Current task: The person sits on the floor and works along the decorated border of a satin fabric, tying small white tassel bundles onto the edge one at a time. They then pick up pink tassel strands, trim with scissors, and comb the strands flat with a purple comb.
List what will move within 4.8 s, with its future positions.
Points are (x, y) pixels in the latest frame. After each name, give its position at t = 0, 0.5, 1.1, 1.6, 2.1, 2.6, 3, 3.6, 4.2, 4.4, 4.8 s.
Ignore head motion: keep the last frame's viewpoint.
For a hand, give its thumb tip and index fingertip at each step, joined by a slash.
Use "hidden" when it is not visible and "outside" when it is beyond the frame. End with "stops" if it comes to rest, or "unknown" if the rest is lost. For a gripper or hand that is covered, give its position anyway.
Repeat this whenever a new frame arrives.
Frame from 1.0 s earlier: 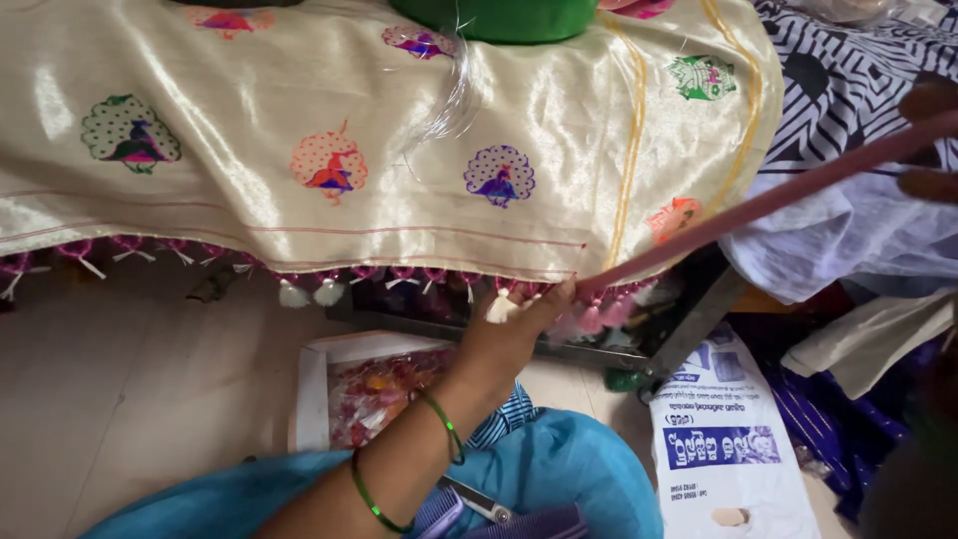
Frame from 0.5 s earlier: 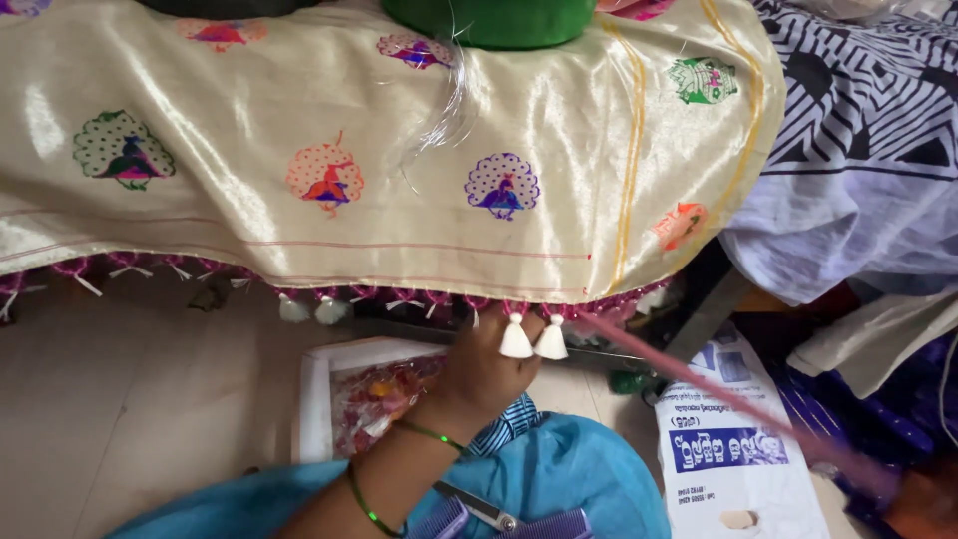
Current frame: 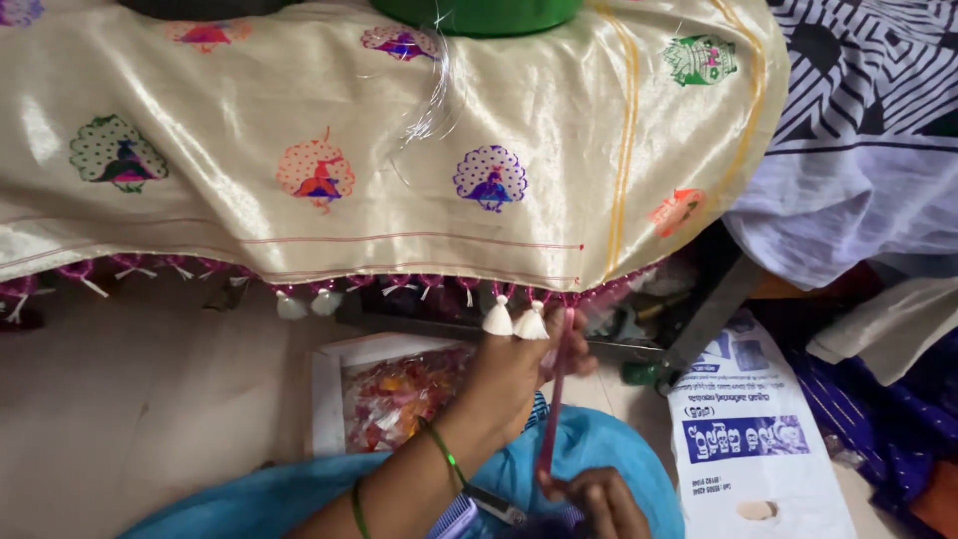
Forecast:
pink thread bundle: (555, 401) (553, 339) (576, 366) (583, 364) (576, 376) (547, 383) (556, 332) (537, 363) (531, 348) stops
purple comb: (452, 520) (452, 520) (452, 520) (452, 520) (452, 520) (452, 520) (452, 520) (452, 520) outside outside outside
left hand: (564, 316)/(570, 318) (540, 354)/(551, 361) (569, 285)/(577, 309) (569, 285)/(579, 305) (551, 315)/(559, 302) (560, 318)/(576, 318) (556, 316)/(564, 333) (568, 303)/(572, 325) (562, 291)/(574, 307) (561, 283)/(571, 300) (559, 283)/(569, 298)
right hand: (567, 538)/(550, 521) (566, 289)/(552, 319) (612, 358)/(568, 363) (600, 369)/(569, 389) (595, 401)/(571, 424) (539, 427)/(520, 448) (580, 321)/(573, 307) (567, 329)/(544, 332) outside outside outside

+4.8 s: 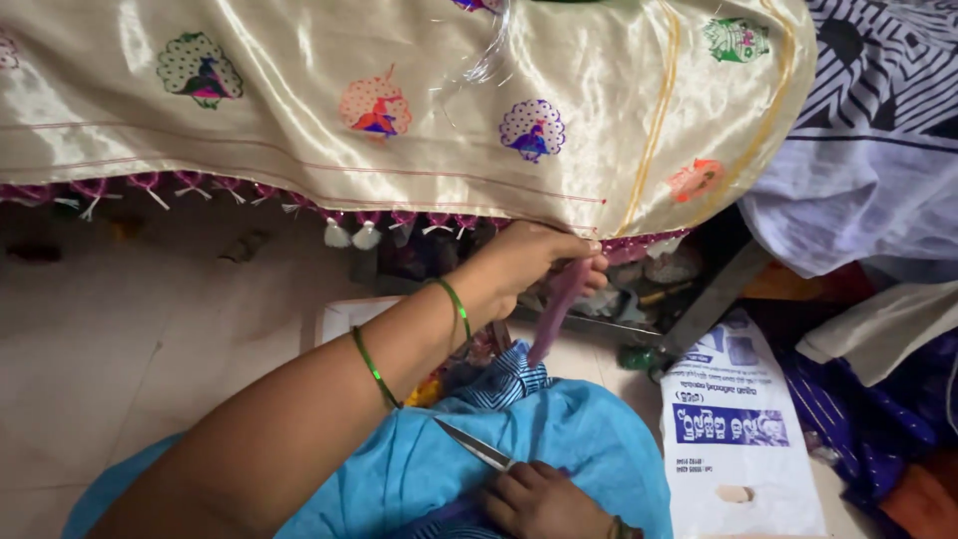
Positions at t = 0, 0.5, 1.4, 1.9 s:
purple comb: (574, 446) (558, 447) (704, 276) (706, 280)
purple comb: (418, 483) (451, 462) stops
right hand: (510, 521)/(494, 499) (602, 475)/(579, 433) (676, 313)/(646, 269) (675, 323)/(650, 301)

